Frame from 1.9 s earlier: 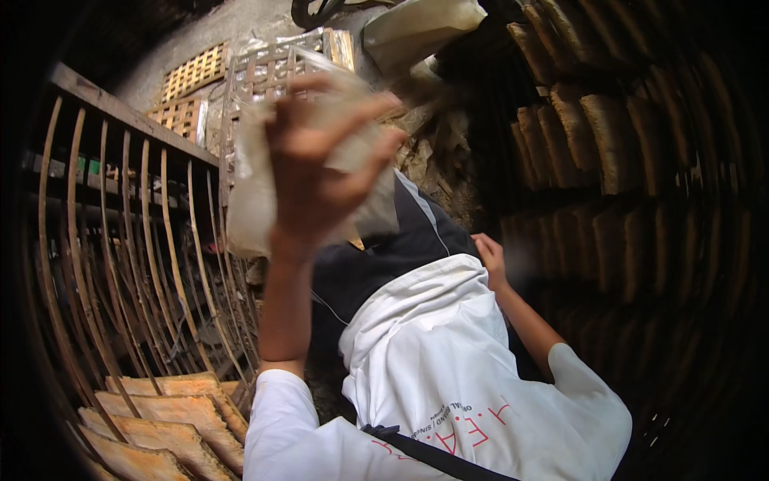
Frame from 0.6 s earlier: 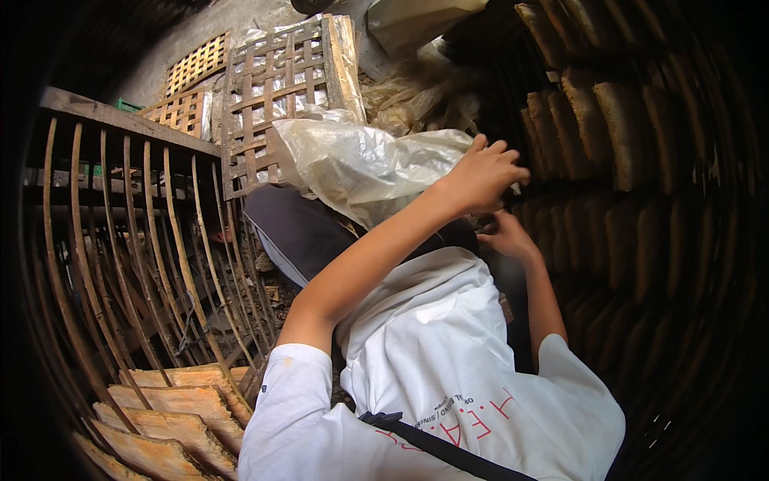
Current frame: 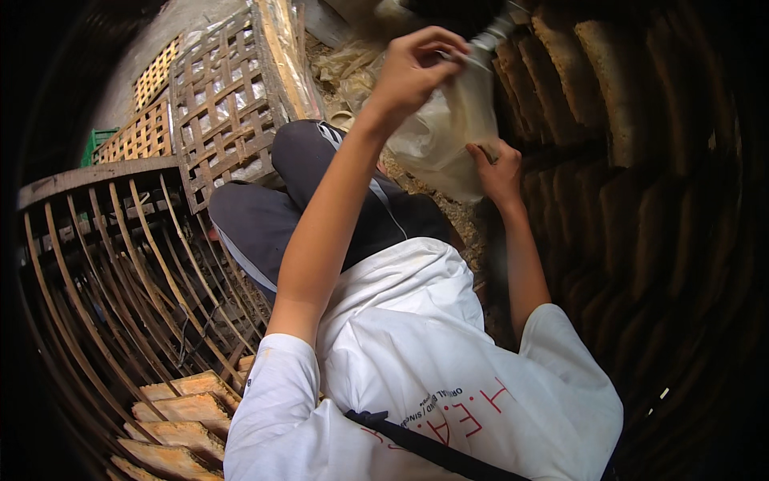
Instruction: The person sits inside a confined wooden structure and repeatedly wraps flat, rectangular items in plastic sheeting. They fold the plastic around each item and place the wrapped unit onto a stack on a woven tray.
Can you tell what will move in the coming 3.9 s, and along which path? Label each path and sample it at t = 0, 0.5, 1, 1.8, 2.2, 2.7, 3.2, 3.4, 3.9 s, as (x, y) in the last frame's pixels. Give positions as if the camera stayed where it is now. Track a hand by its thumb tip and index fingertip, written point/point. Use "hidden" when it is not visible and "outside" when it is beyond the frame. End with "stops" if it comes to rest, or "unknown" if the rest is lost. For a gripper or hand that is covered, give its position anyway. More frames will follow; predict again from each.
translucent plastic sheet: (451, 126) (431, 149) (438, 158) (432, 152) (440, 141) stops
left hand: (465, 70)/(467, 52) (442, 108)/(448, 100) (421, 99)/(427, 64) (441, 106)/(445, 110) (435, 98)/(439, 102) (434, 98)/(437, 102) (422, 86)/(428, 89) (432, 99)/(436, 102) (420, 86)/(427, 90)
right hand: (469, 147)/(478, 142) (440, 159)/(452, 136) (478, 156)/(481, 146) (453, 154)/(455, 135) (468, 176)/(467, 165) (462, 190)/(455, 171) (471, 192)/(464, 179) (455, 176)/(452, 163) (463, 181)/(459, 172)

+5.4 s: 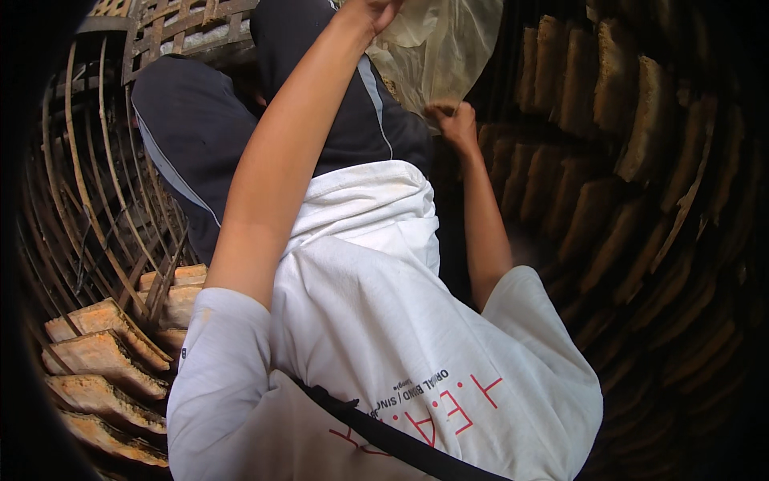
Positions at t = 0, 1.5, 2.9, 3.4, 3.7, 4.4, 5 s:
translucent plastic sheet: (442, 48) (447, 50) outside hidden hidden hidden outside
left hand: outside (459, 26)/(456, 28) outside unknown
right hand: (427, 111)/(432, 106) (453, 78)/(475, 50) (537, 47)/(542, 41) unknown

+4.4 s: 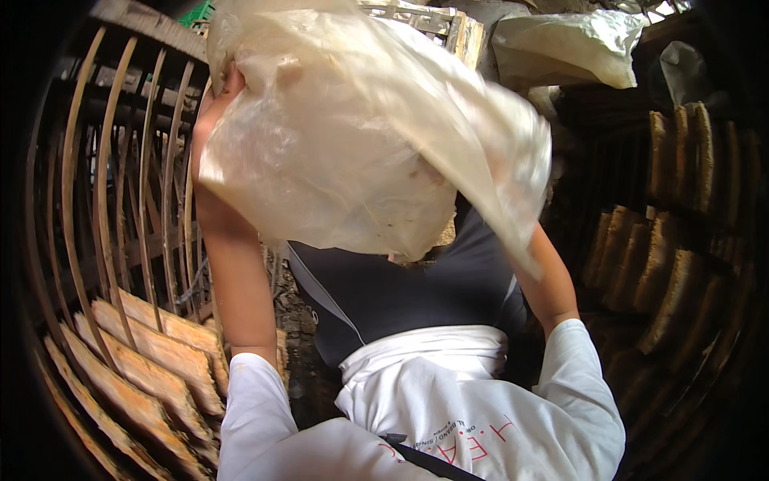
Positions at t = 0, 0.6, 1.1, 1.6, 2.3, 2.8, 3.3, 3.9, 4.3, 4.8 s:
translucent plastic sheet: (373, 132) (401, 122) (387, 123) (378, 111) (369, 105) (356, 124) (348, 111) stops
left hand: (241, 67)/(250, 57) (349, 55)/(337, 49) (325, 77)/(310, 71) (330, 130)/(316, 109) (317, 150)/(286, 130) (303, 159)/(273, 132) (338, 354)/(329, 354) (411, 372)/(411, 374) (407, 367)/(405, 369) (385, 362)/(382, 362)
right hand: (438, 112)/(424, 113) (436, 41)/(446, 48) (426, 44)/(437, 42) (432, 91)/(465, 76) (402, 138)/(410, 148) (420, 160)/(441, 140) (458, 131)/(456, 113) (456, 148)/(461, 130) (447, 125)/(453, 110) (449, 116)/(454, 107)

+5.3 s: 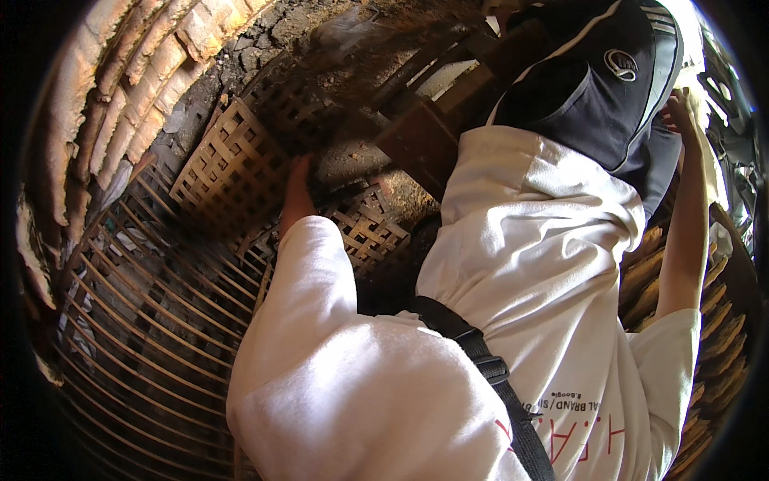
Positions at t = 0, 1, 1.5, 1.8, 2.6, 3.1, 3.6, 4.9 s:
woven bamboo tray: (238, 166) (233, 153) (241, 174) (251, 172) (514, 0) hidden hidden (651, 23)
left hand: (319, 151)/(308, 148) (238, 178)/(229, 181) (206, 183)/(200, 185) (221, 172)/(215, 173) outside unknown
right hand: (671, 97)/(668, 91) (613, 62)/(614, 52) (604, 65)/(606, 55) (602, 59)/(603, 49) (592, 43)/(596, 35) (646, 28)/(662, 24) unknown

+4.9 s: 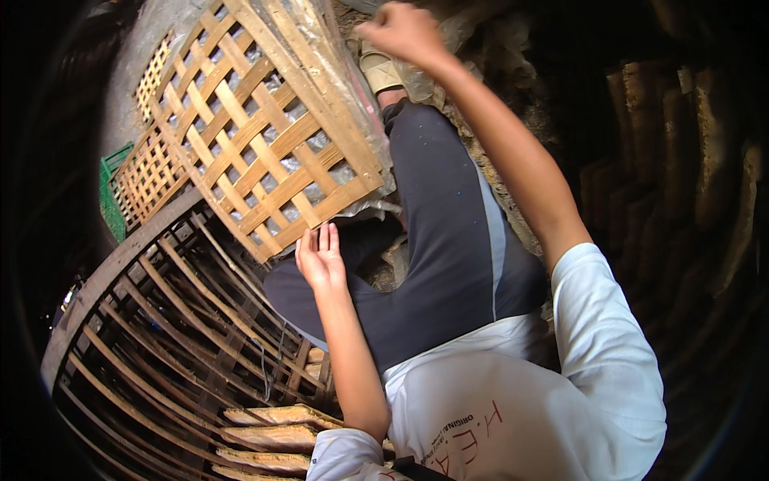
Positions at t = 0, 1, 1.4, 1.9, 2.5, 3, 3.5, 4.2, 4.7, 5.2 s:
translucent plastic sheet: hidden (458, 45) (516, 102) (500, 171) (504, 190) (516, 212) (523, 197) (386, 219) (427, 221) (286, 213)
left hand: (306, 229)/(306, 226) (387, 217)/(344, 193) (513, 167)/(506, 138) (499, 159)/(499, 150) (522, 188)/(526, 175) (539, 186)/(534, 177) (544, 179)/(536, 176) (304, 353)/(305, 346) (314, 314)/(317, 305) (158, 321)/(150, 300)
right hand: (366, 39)/(382, 29) (483, 81)/(482, 40) (561, 190)/(557, 151) (544, 199)/(575, 167) (532, 199)/(536, 186) (534, 208)/(539, 187) (537, 205)/(546, 189) (560, 222)/(562, 218) (554, 210)/(554, 205) (460, 2)/outside

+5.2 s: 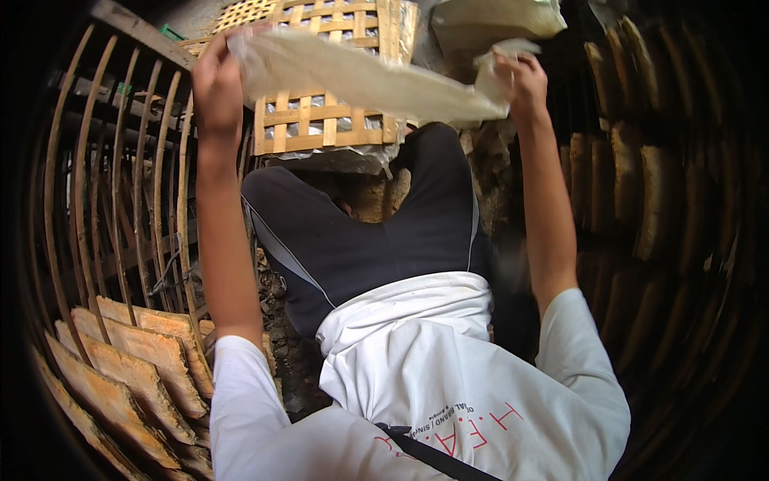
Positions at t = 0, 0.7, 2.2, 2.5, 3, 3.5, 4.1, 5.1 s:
translucent plastic sheet: (373, 82) (331, 88) (340, 92) (339, 91) (337, 91) (343, 72) (342, 74) (340, 79)
left hand: (241, 46)/(255, 34) (317, 167)/(315, 154) (283, 141)/(270, 143) (268, 154)/(263, 153) (271, 154)/(254, 136) (324, 146)/(281, 132) (324, 144)/(275, 130) (324, 139)/(276, 127)
right hand: (501, 60)/(510, 54) (379, 46)/(400, 30) (399, 44)/(406, 40) (393, 43)/(410, 51) (395, 43)/(410, 39) (316, 143)/(295, 128) (329, 31)/(323, 19) (345, 84)/(330, 75)

